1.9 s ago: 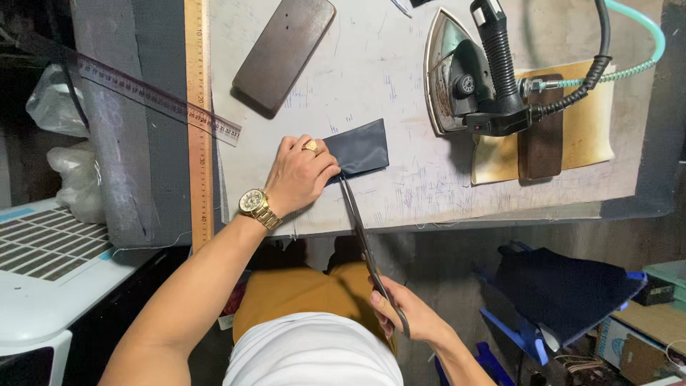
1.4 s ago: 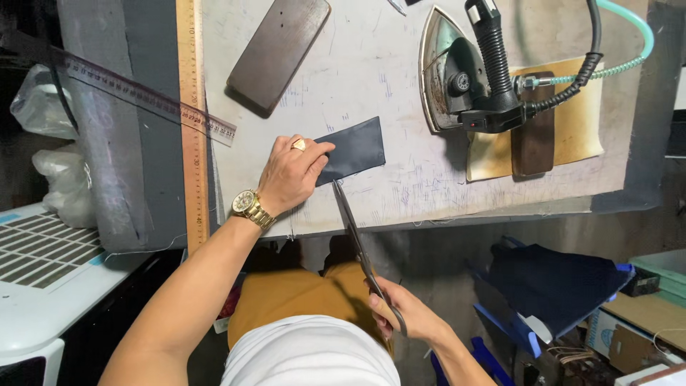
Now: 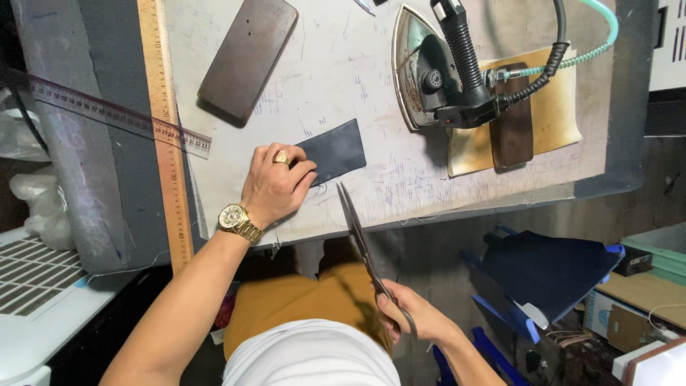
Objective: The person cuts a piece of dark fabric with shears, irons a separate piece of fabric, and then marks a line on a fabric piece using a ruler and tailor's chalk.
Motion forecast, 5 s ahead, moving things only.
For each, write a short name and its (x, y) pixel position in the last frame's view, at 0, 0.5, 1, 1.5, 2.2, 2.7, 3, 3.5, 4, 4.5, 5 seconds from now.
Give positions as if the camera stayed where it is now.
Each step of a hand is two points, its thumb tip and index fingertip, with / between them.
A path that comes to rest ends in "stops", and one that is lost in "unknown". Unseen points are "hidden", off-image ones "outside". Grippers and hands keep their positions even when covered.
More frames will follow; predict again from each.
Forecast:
large metal tailor's shears: (368, 261) (365, 257) (355, 260) (552, 200) (584, 138) stops
navy fabric pocket flap: (327, 153) (327, 154) (327, 156) (332, 157) (332, 167) (335, 159) (339, 161) (336, 163) (331, 176) (333, 167) (331, 167)
left hand: (314, 169)/(310, 172) (310, 167)/(312, 164) (307, 165)/(312, 163) (305, 166)/(310, 148) (298, 188)/(268, 174) (302, 193)/(282, 186) (311, 192)/(284, 186) (334, 197)/(338, 207) (320, 205)/(321, 221) (317, 193)/(320, 212) (305, 187)/(312, 205)
right hand: (374, 299)/(379, 306) (366, 292)/(373, 299) (358, 294)/(370, 300) (521, 214)/(523, 229) (356, 165)/(367, 146) (373, 137)/(382, 127) (357, 160)/(360, 157) (369, 141)/(371, 156) (363, 154)/(374, 160) (372, 159)/(376, 170) (371, 163)/(370, 176)

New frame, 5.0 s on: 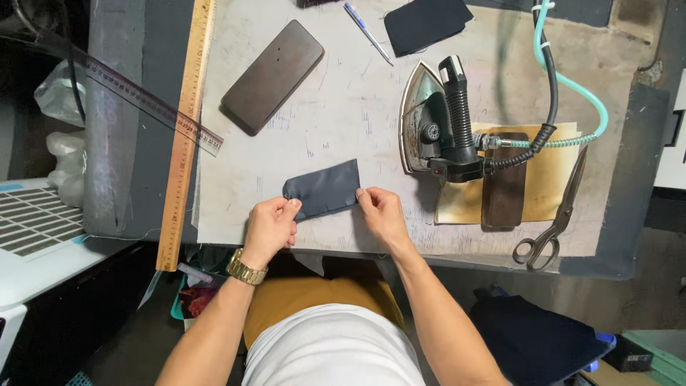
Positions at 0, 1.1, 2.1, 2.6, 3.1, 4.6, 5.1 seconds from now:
navy fabric pocket flap: (323, 190) (328, 187) (332, 180) (329, 177) (335, 164) stops
wide dark wooden block: (272, 76) (272, 76) (331, 213) (273, 120) (266, 113) (260, 115) (260, 115)
left hand: (293, 202)/(296, 221) (292, 204)/(299, 195) (328, 235)/(335, 210) (286, 148)/(274, 120) (260, 134)/(259, 120) (346, 129)/(341, 131) (350, 129)/(343, 129)
right hand: (363, 194)/(360, 206) (352, 190)/(357, 178) (391, 200)/(388, 191) (352, 171)/(366, 155) (333, 217)/(330, 209) (328, 218)/(334, 211) (318, 211)/(326, 204)

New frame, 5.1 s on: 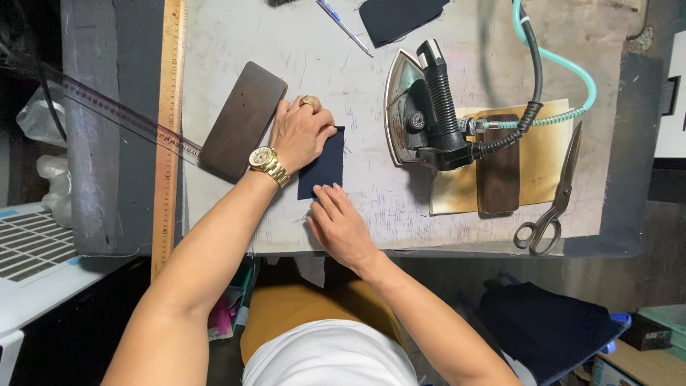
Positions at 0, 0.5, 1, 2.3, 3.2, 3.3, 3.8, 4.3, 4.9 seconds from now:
wide dark wooden block: (242, 121) (242, 121) (242, 121) (243, 116) (281, 156) (282, 157) (280, 158) (276, 158) (267, 151)
left hand: (333, 127)/(327, 127) (325, 116)/(328, 110) (309, 169)/(307, 142) (263, 138)/(242, 107) (288, 180)/(287, 155) (289, 180)/(287, 155) (287, 180)/(285, 156) (311, 180)/(315, 160) (293, 165)/(298, 138)
right hand: (307, 213)/(314, 205) (309, 214)/(318, 209) (312, 176)/(319, 149) (334, 231)/(335, 227) (340, 183)/(359, 174) (334, 188)/(348, 179) (327, 186)/(343, 181) (329, 192)/(343, 194) (321, 222)/(324, 218)

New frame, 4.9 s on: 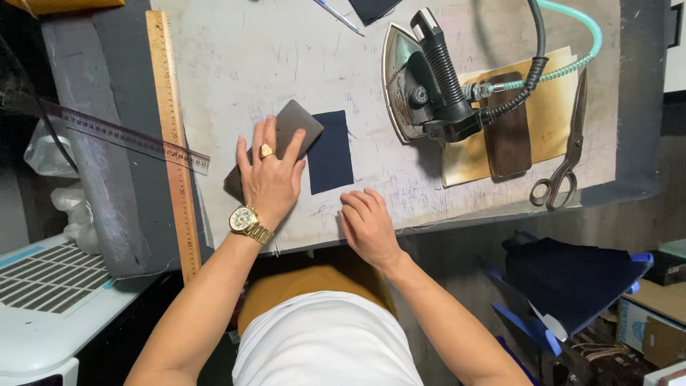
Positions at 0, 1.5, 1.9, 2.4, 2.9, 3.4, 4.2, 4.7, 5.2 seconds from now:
wide dark wooden block: (275, 151) (321, 190) (254, 85) (243, 94) (243, 94) (243, 94) (243, 94) (239, 84) (223, 53)
narrow dark wooden block: (506, 127) (506, 127) (506, 127) (542, 47) (531, 45) stops
scorched cream pressing cloth: (533, 118) (533, 118) (533, 118) (515, 126) (566, 117) (479, 238) (304, 195) (311, 172) (311, 172)
steam iron with black handle: (429, 86) (429, 86) (429, 86) (429, 86) (429, 86) (429, 86) (429, 86) (422, 83) (354, 161)
left hand: (303, 161)/(305, 133) (333, 202)/(334, 176) (280, 105)/(269, 74) (463, 187)/(475, 170) (558, 172)/(551, 174) (451, 245)/(447, 247) (329, 99)/(323, 102) (253, 89)/(233, 60) (244, 70)/(215, 28)
right hand: (339, 213)/(342, 208) (390, 191)/(389, 183) (488, 154)/(491, 146) (539, 94)/(548, 77) (601, 137)/(610, 121) (553, 240)/(546, 230) (361, 231)/(368, 243) (435, 112)/(437, 99) (346, 136)/(375, 150)

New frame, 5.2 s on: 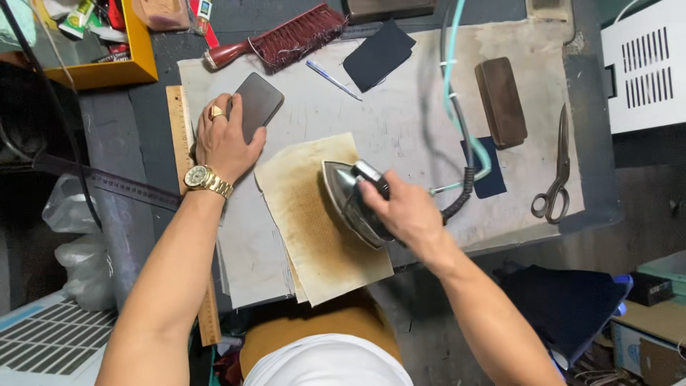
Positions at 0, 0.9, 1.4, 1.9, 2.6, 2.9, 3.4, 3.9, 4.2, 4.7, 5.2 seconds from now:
wide dark wooden block: (243, 116) (244, 116) (243, 115) (244, 114) (243, 114) (227, 113) (333, 200) (332, 203) (337, 206) stops
steam iron with black handle: (362, 204) (341, 231) (334, 231) (339, 167) (326, 219) (349, 193) (426, 142) (450, 77) (450, 69) (457, 62) (457, 62)
white and dark card template: hidden hidden hidden hidden hidden hidden hidden hidden hidden outside (135, 232)
left hand: (262, 129)/(239, 96) (262, 124)/(238, 94) (259, 124)/(234, 93) (259, 124)/(236, 95) (258, 125)/(246, 95) (261, 126)/(237, 94) (355, 200)/(332, 183) (351, 195)/(325, 184) outside outside (153, 240)/(147, 246)
right hand: (361, 184)/(384, 195) (324, 229)/(352, 230) (322, 218)/(340, 228) (327, 141)/(354, 153) (312, 208)/(333, 210) (341, 173)/(361, 181) (429, 107)/(436, 115) (449, 108)/(458, 74) (454, 98)/(456, 72) (268, 25)/(271, 16) (150, 12)/(135, 13)

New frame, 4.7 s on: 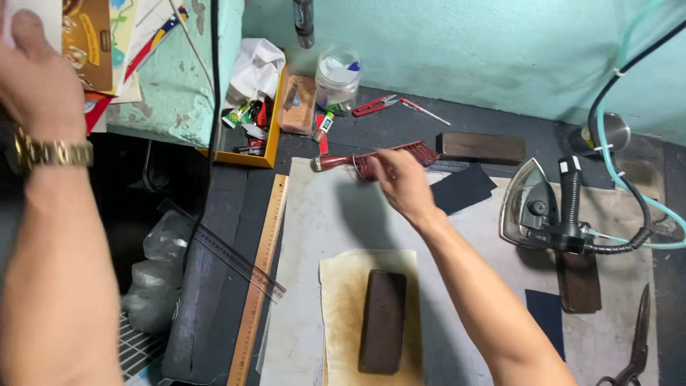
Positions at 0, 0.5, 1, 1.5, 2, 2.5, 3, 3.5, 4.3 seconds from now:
navy fabric pocket flap: (546, 321) (546, 321) (546, 321) (517, 335) (498, 338) stops
white and dark card template: (27, 24) (212, 298) (272, 327) (452, 355) outside outside (464, 357) (463, 358) outside
pink tailor's chalk: hidden hidden (408, 301) (538, 367) (567, 383) (552, 365) (555, 350) (539, 345) (563, 381)
left hand: (46, 26)/(28, 8) (224, 313)/(217, 314) (290, 349)/(284, 347) (460, 381)/(455, 374) outside (449, 385)/(437, 374) (508, 358)/(501, 330) (498, 374)/(486, 348) outside
right hand: (375, 159)/(379, 150) (287, 124)/(276, 120) (413, 303)/(401, 302) (542, 372)/(529, 352) outside/(559, 380) (547, 365)/(546, 359) (545, 351)/(543, 343) (537, 349)/(533, 341) (558, 385)/(556, 382)

